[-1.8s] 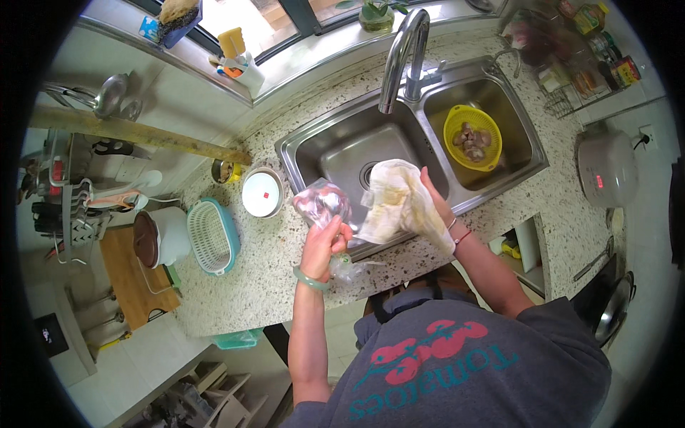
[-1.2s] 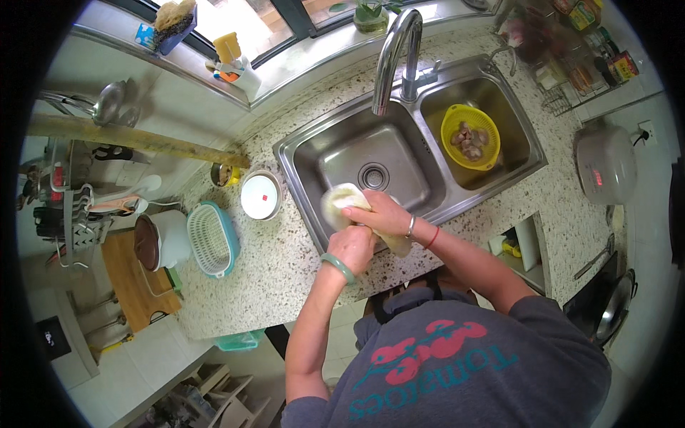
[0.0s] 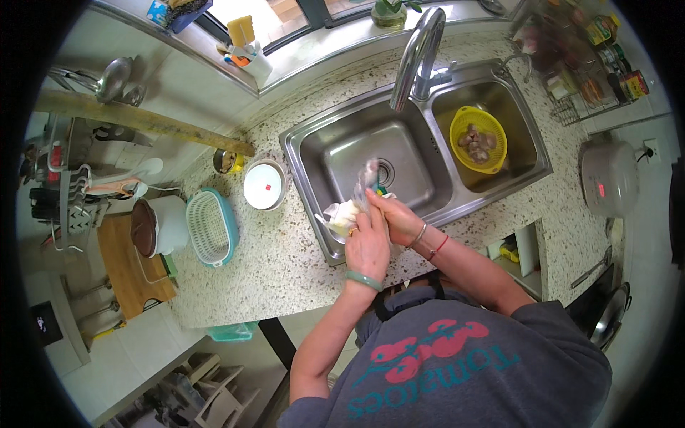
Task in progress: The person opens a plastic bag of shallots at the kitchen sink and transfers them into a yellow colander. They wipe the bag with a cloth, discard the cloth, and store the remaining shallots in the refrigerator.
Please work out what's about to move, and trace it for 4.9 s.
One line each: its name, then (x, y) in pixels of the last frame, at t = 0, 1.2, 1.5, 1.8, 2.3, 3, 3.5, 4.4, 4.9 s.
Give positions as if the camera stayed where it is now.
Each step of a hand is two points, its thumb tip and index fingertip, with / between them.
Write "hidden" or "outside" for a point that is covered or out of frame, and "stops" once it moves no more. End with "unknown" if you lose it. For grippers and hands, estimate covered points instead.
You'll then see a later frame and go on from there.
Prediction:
green and clear plastic food bag: (366, 187) (367, 208) (366, 212) (359, 218) (379, 237) (300, 204) (341, 220) (360, 235) (375, 219)
stained white cloth: (342, 217) (416, 202) (425, 177) (391, 183) (359, 174) (348, 214) (406, 198) (369, 207) (378, 181)
left hand: (375, 229)/(370, 204) (354, 205)/(357, 199) (352, 212)/(353, 201) (357, 237)/(326, 196) (403, 239)/(394, 214) (343, 225)/(348, 202) (302, 217)/(329, 190) (377, 228)/(374, 207) (390, 218)/(382, 204)
right hand: (369, 193)/(357, 204) (401, 226)/(406, 213) (422, 209)/(419, 193) (401, 217)/(388, 201) (367, 211)/(350, 185) (339, 264)/(330, 213) (414, 166)/(391, 172) (389, 210)/(371, 208) (381, 199)/(374, 198)

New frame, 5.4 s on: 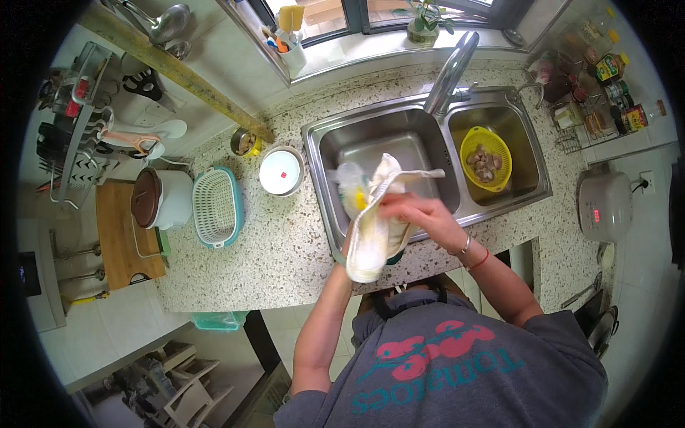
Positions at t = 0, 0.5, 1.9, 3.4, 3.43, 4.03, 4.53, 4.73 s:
green and clear plastic food bag: (354, 196) (381, 264) (340, 206) (361, 207) (360, 206) (365, 201) (319, 187) (316, 182)
stained white cloth: (377, 223) (372, 220) (428, 176) (379, 160) (381, 157) (412, 171) (379, 183) (378, 190)
left hand: (367, 209)/(384, 199) (397, 241)/(396, 215) (316, 195)/(326, 183) (341, 191)/(360, 184) (340, 189)/(359, 182) (341, 190)/(357, 182) (309, 178)/(325, 163) (335, 190)/(347, 165)
right hand: (406, 211)/(388, 203) (368, 207)/(363, 189) (461, 180)/(430, 173) (381, 168)/(365, 173) (381, 169)/(366, 172) (410, 152)/(393, 156) (376, 250)/(357, 220) (374, 256)/(346, 225)

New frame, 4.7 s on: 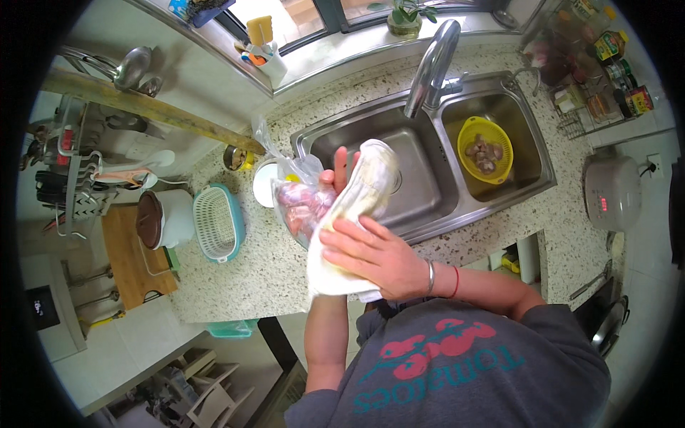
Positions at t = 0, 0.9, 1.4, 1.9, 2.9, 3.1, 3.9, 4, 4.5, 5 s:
green and clear plastic food bag: (300, 201) (299, 185) (318, 210) (395, 250) (366, 222) (388, 253) (312, 271) (307, 271) (293, 296) (307, 299)
stained white cloth: (351, 217) (350, 200) (423, 191) (387, 186) (482, 187) stops
left hand: (318, 208)/(329, 180) (306, 209)/(327, 172) (312, 189)/(331, 179) (385, 231)/(388, 229) (378, 217)/(388, 219) (390, 234)/(392, 219) (324, 273)/(314, 263) (316, 274)/(306, 263) (281, 285)/(297, 279) (313, 297)/(307, 289)
right hand: (362, 271)/(329, 246) (333, 273)/(311, 248) (466, 170)/(438, 164) (365, 237)/(364, 223) (438, 217)/(421, 208) (393, 237)/(356, 242) (328, 264)/(311, 257) (314, 272)/(301, 267) (280, 284)/(235, 254) (297, 279)/(285, 275)

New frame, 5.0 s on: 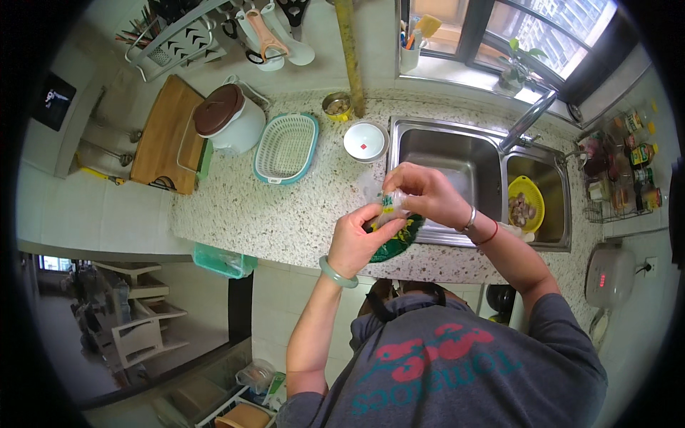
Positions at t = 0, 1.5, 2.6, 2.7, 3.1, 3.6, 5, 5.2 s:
green and clear plastic food bag: (393, 227) (255, 294) (223, 298) (224, 297) (231, 302) (227, 312) (233, 314) (234, 313)
left hand: (400, 226)/(393, 220) (240, 290)/(245, 272) (214, 297)/(220, 291) (215, 296)/(221, 289) (225, 300)/(231, 295) (222, 310)/(227, 305) (227, 312)/(234, 308) (230, 313)/(234, 307)
right hand: (398, 202)/(389, 193) (245, 278)/(244, 277) (213, 280)/(212, 277) (218, 274)/(220, 271) (248, 260)/(254, 259) (246, 256)/(250, 250) (241, 257)/(239, 253) (233, 252)/(232, 249)

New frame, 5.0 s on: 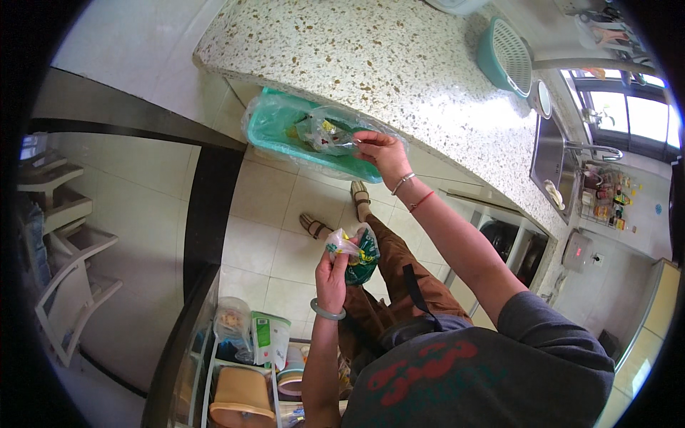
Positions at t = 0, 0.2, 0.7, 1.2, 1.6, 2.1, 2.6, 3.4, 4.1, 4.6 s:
green and clear plastic food bag: (356, 251) (356, 250) (354, 213) (338, 203) (337, 216) (332, 221) (335, 225) (418, 219) (494, 199) (540, 229)
crumpled clear plastic wrapper: (325, 132) (334, 128) (311, 134) stops
left hand: (342, 250)/(351, 239) (346, 251)/(348, 238) (346, 219)/(336, 215) (332, 202)/(329, 186) (333, 213)/(329, 196) (327, 215)/(325, 208) (328, 219)/(327, 212) (411, 199)/(400, 160) (498, 176)/(483, 150) (537, 193)/(518, 182)
right hand: (361, 145)/(355, 137) (371, 134)/(366, 127) (338, 158)/(331, 144) (345, 144)/(347, 137) (337, 132)/(347, 129) (344, 139)/(346, 137) (340, 135)/(347, 132) (422, 182)/(423, 170) (550, 154)/(541, 159) (562, 229)/(552, 165)

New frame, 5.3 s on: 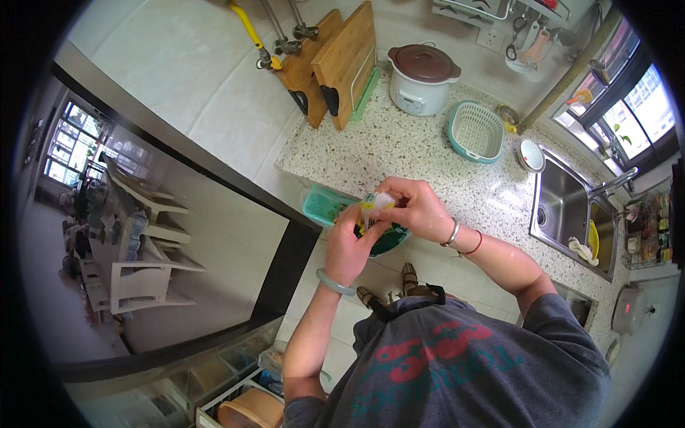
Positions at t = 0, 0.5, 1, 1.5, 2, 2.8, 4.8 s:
green and clear plastic food bag: (384, 229) (375, 234) (378, 234) (382, 250) (372, 242) (368, 257) (371, 246)
thin rubber band: hidden (374, 191) (382, 208) (384, 206) (386, 204) hidden (389, 228)
left hand: (384, 220)/(373, 212) (366, 224)/(362, 203) (373, 222)/(371, 210) (379, 226)/(378, 213) (370, 232)/(367, 218) (367, 231)/(367, 224) (366, 232)/(368, 225)
right hand: (375, 214)/(378, 203) (396, 189)/(379, 179) (395, 203)/(389, 196) (379, 228)/(370, 225) (392, 193)/(394, 203) (374, 238)/(372, 234) (412, 232)/(412, 232)

